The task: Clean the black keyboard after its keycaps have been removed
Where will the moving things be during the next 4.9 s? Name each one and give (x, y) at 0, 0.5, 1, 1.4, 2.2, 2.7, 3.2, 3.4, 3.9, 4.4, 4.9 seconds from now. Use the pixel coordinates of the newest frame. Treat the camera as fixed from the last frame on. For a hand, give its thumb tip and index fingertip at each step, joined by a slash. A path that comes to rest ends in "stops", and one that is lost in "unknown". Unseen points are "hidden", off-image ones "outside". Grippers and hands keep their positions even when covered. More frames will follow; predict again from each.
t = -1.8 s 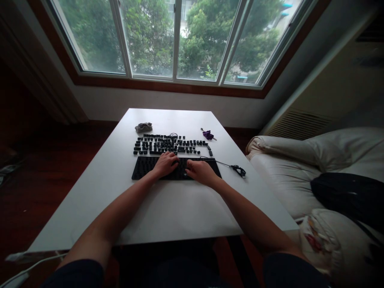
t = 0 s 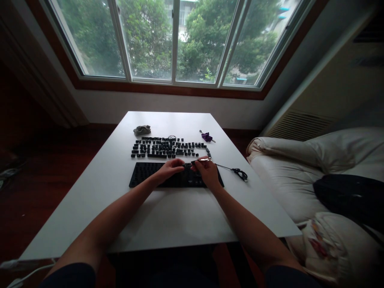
wire keycap puller: (201, 160) (196, 162) (194, 164) (194, 165) (202, 161) (202, 161) (202, 161) (201, 161) (199, 166) (192, 172) (194, 172)
black keycap: (193, 163) (188, 166) (187, 167) (185, 167) (185, 156) (181, 156) (179, 156) (179, 156) hidden hidden hidden
left hand: (185, 168)/(185, 166) (186, 173)/(184, 169) (185, 173)/(187, 165) (186, 172)/(186, 168) (184, 159)/(185, 156) (181, 157)/(181, 155) (179, 158)/(180, 155) (179, 158)/(179, 155) (183, 163)/(184, 162) (185, 170)/(186, 168) (185, 170)/(185, 168)
right hand: (196, 162)/(197, 162) (194, 162)/(196, 164) (197, 160)/(199, 164) (197, 160)/(199, 164) (205, 157)/(207, 160) (206, 157)/(206, 160) (204, 157)/(206, 161) (204, 157)/(206, 161) (195, 167)/(199, 169) (192, 178)/(195, 178) (195, 178)/(198, 179)

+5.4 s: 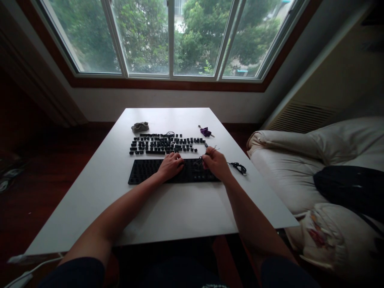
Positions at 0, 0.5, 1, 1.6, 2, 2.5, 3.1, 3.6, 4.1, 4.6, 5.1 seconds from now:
wire keycap puller: (209, 154) (206, 156) (204, 157) (201, 156) (198, 158) (196, 159) (197, 160) (202, 157) stops
black keycap: (201, 158) (198, 156) (196, 158) (195, 158) (187, 161) (187, 162) (186, 163) (183, 150) (183, 152) stops
left hand: (183, 166)/(184, 163) (187, 161)/(189, 162) (187, 162)/(188, 161) (187, 164)/(188, 163) (186, 165)/(186, 162) (186, 164)/(188, 160) (186, 165)/(187, 162) (180, 153)/(183, 150) (182, 154)/(183, 151) stops

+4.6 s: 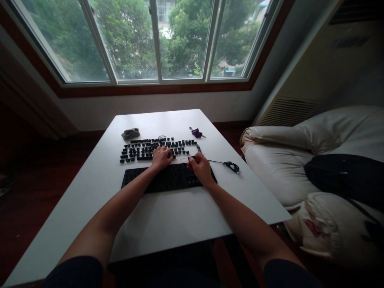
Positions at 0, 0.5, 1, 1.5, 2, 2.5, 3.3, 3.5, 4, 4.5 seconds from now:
black keyboard: (169, 178) (169, 178) (169, 178) (169, 178) (169, 178) (167, 178) (161, 171) stops
wire keycap puller: (191, 158) (191, 157) (191, 158) (190, 158) (194, 158) (193, 156) (189, 159) (186, 161) (185, 162) (178, 167)
left hand: (172, 157)/(171, 155) (170, 157)/(170, 156) (170, 158)/(170, 157) (173, 158)/(173, 156) (175, 158)/(175, 157) (180, 189)/(183, 169) (174, 180)/(175, 165) (174, 180)/(176, 165) (174, 182)/(176, 166) (172, 184)/(175, 167)
right hand: (190, 157)/(195, 162) (190, 157)/(195, 162) (190, 157)/(195, 163) (189, 157)/(195, 162) (190, 158)/(194, 158) (193, 153)/(193, 158) (187, 159)/(189, 161) (186, 162)/(186, 164) (184, 165)/(183, 164) (180, 170)/(177, 170)

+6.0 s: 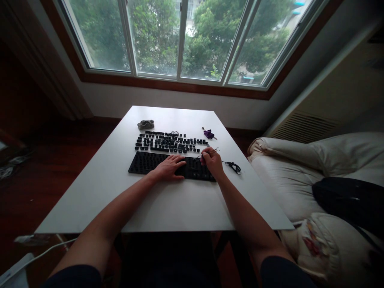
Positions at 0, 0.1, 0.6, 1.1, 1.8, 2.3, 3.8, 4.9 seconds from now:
wire keycap puller: (208, 153) (202, 153) (193, 156) (192, 156) (201, 156) (211, 154) (205, 155) (207, 163)
black keycap: (200, 157) (191, 157) (186, 161) (184, 159) (189, 153) (192, 150) (188, 152) (188, 152)
left hand: (183, 179)/(187, 164) (185, 178)/(189, 166) (184, 161)/(185, 159) (184, 163)/(185, 155) (188, 155)/(189, 152) (191, 152)/(193, 151) (186, 165)/(189, 161) (188, 179)/(190, 164)
right hand: (204, 152)/(203, 153) (199, 153)/(199, 154) (192, 157)/(190, 156) (193, 156)/(191, 156) (202, 154)/(201, 154) (210, 151)/(207, 152) (204, 153)/(203, 154) (206, 165)/(206, 165)

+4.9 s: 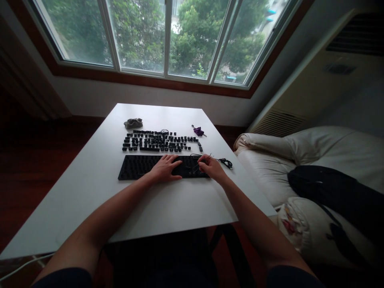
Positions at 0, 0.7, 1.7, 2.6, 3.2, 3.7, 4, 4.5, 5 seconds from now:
wire keycap puller: (200, 161) (192, 167) (193, 166) (194, 156) (193, 157) (195, 158) (194, 159) (201, 157) (209, 154)
black keycap: hidden hidden hidden (186, 158) (183, 161) (185, 161) (185, 162) (186, 159) (189, 148)
left hand: (181, 178)/(183, 162) (181, 178)/(183, 163) (181, 178)/(183, 163) (182, 159)/(184, 159) (183, 165)/(184, 162) (185, 165)/(187, 159) (183, 166)/(185, 161) (185, 161)/(187, 158) (188, 151)/(188, 149)
right hand: (199, 163)/(199, 162) (192, 171)/(191, 169) (192, 167)/(191, 168) (192, 154)/(189, 156) (191, 156)/(188, 158) (193, 157)/(190, 159) (192, 157)/(190, 160) (197, 155)/(195, 158) (205, 151)/(202, 155)

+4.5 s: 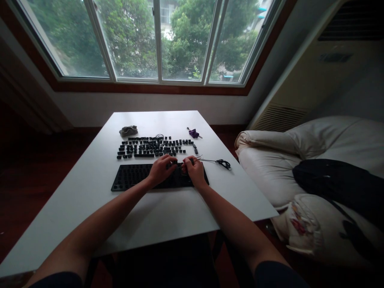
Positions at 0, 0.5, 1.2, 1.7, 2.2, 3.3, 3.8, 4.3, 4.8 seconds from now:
wire keycap puller: (190, 161) (199, 157) (197, 158) (196, 158) (196, 158) (195, 159) (196, 159) (199, 156) (191, 163)
black keycap: (176, 163) (182, 152) (178, 153) (180, 153) hidden hidden hidden hidden hidden
left hand: (175, 165)/(177, 162) (181, 155)/(181, 153) (179, 155)/(179, 153) (180, 155)/(180, 152) (183, 154)/(184, 153) (178, 155)/(180, 153) (178, 155)/(180, 154) (180, 155)/(180, 153) (185, 172)/(186, 167)
right hand: (186, 159)/(185, 162) (194, 154)/(192, 158) (193, 155)/(190, 159) (191, 156)/(189, 159) (192, 156)/(189, 159) (191, 157)/(188, 160) (191, 156)/(189, 159) (193, 154)/(191, 156) (189, 160)/(191, 166)

